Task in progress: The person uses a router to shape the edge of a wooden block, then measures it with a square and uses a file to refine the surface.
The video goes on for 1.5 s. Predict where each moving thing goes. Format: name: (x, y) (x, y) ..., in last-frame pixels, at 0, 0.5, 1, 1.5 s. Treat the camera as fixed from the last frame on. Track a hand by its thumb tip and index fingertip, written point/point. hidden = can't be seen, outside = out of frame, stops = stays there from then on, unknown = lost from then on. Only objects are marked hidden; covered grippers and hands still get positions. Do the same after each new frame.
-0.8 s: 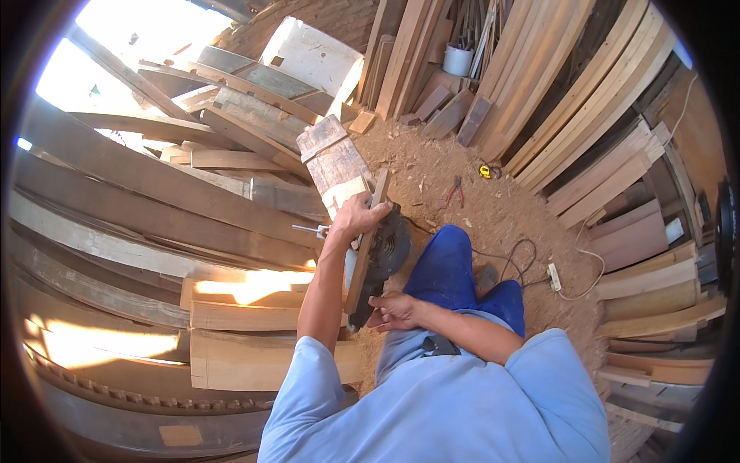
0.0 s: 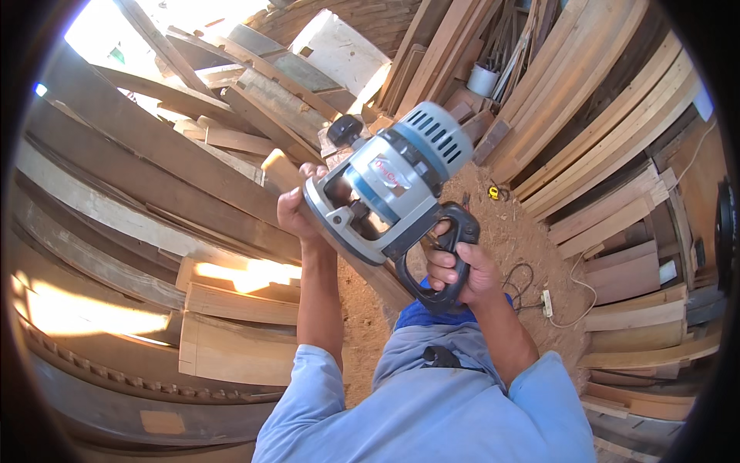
grey and blue electric router: (387, 185) (443, 133) (450, 154) (428, 139)
flat light wooden block: (333, 241) (366, 192) (364, 178) (363, 170)
left hand: (290, 193)/(308, 175) (369, 157)/(370, 161) (389, 186)/(360, 175) (360, 163)/(345, 165)
right hand: (461, 245)/(440, 229) (475, 189)/(470, 172) (463, 183)/(463, 175) (445, 180)/(445, 171)

